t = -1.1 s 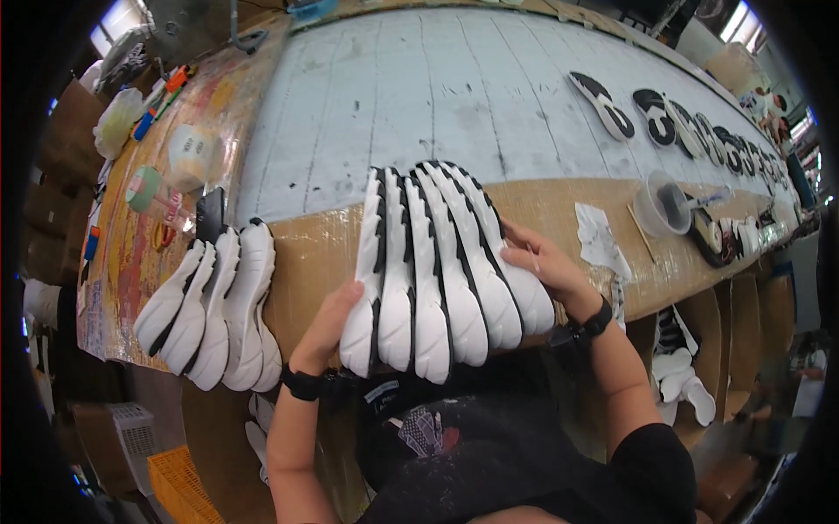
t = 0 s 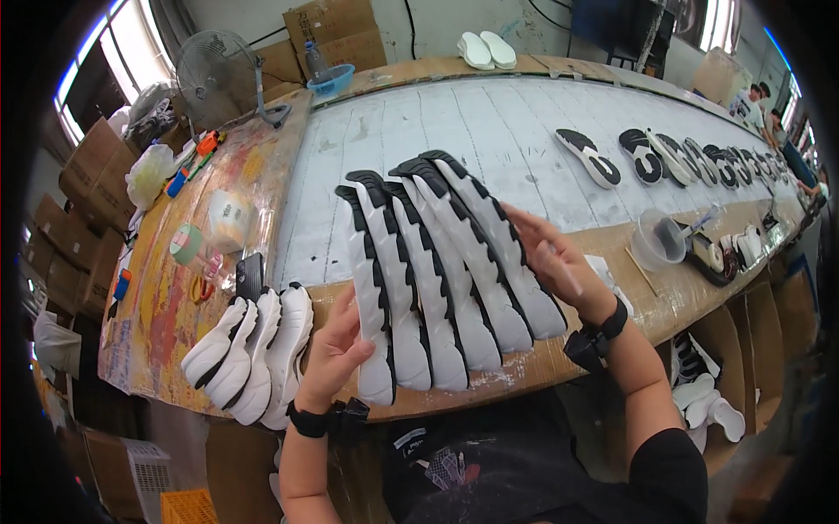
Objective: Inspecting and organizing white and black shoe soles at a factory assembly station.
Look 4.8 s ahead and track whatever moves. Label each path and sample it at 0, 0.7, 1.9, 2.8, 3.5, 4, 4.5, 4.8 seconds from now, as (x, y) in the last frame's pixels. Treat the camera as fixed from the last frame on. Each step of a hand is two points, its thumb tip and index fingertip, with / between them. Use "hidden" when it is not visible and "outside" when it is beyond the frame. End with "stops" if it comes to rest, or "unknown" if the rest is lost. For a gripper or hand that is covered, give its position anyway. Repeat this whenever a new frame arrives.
stack of white and black shoe soles: (446, 275) (465, 320) (456, 335) (424, 278) (455, 324) (373, 406) outside hidden
thin pen-like tool: (568, 274) hidden hidden (540, 346) (555, 359) (518, 443) (352, 517) (385, 460)
left hand: (375, 347)/(375, 295) (401, 363)/(403, 319) (420, 382)/(377, 347) (390, 392)/(363, 339) (423, 397)/(410, 370) (345, 451)/(328, 425) outside (297, 514)/(298, 504)
right hand: (537, 243)/(509, 211) (537, 246)/(517, 216) (531, 285)/(519, 272) (499, 326)/(497, 294) (524, 337)/(527, 314) (480, 418)/(477, 372) (353, 518)/(312, 523) (379, 479)/(347, 471)

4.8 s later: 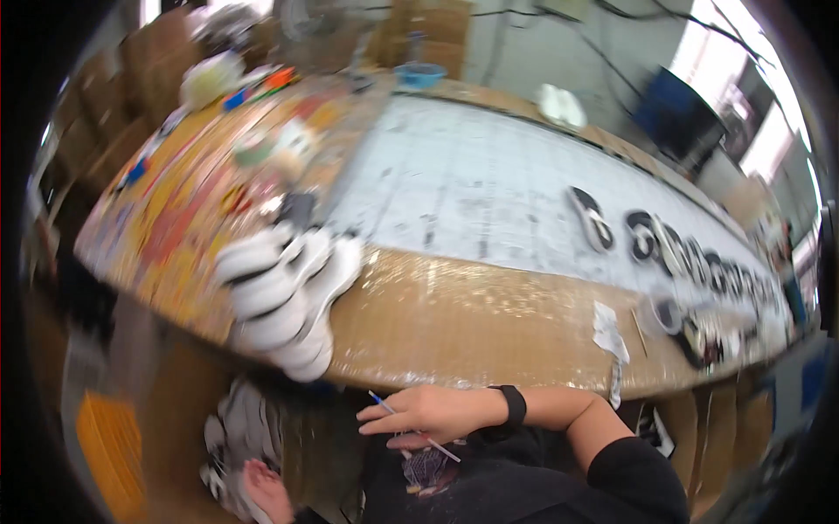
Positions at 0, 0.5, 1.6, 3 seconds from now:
thin pen-like tool: (413, 426) (500, 264) (505, 287) (507, 289)
left hand: (242, 468)/(247, 458) (448, 326)/(451, 319) (450, 296)/(447, 290) (458, 298)/(454, 293)
right hand: (397, 446)/(367, 430) (501, 264)/(480, 260) (499, 267)/(496, 261) (502, 270)/(499, 263)

